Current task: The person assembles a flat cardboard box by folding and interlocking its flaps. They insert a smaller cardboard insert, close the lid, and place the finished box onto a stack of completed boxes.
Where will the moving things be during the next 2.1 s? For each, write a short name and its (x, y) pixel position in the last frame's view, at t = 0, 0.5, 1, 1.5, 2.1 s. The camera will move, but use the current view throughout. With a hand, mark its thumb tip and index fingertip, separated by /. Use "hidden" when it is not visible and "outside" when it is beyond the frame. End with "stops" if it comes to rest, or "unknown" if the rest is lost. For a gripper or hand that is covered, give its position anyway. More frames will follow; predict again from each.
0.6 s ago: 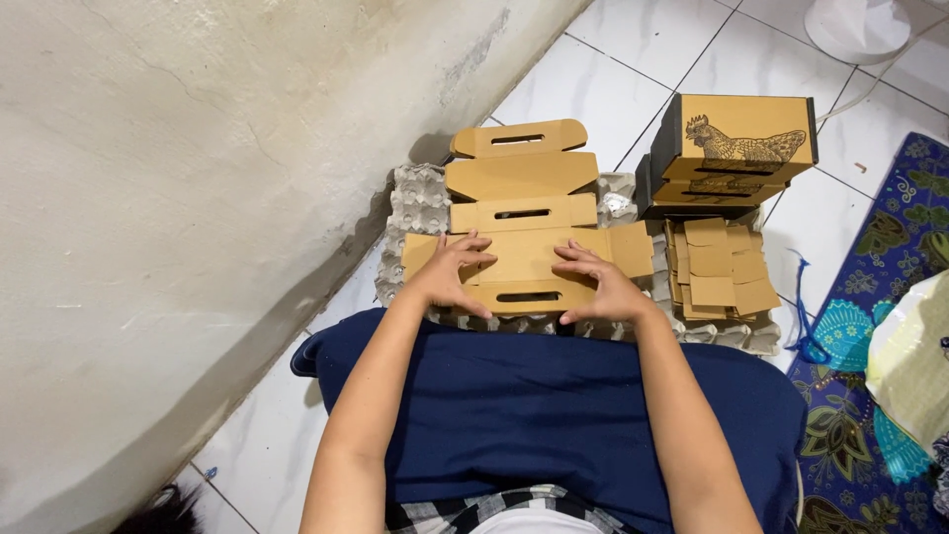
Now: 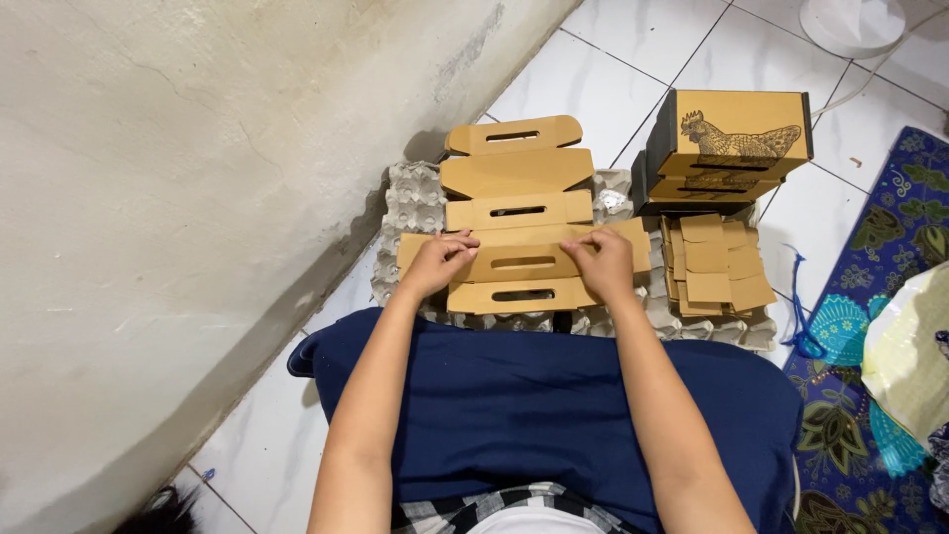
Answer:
left hand: (476, 252)/(477, 259) (488, 254)/(487, 254) (499, 277)/(482, 256) (479, 276)/(487, 241) (476, 276)/(487, 243)
right hand: (560, 246)/(572, 246) (543, 255)/(548, 249) (524, 280)/(546, 247) (550, 276)/(574, 227) (512, 280)/(544, 239)

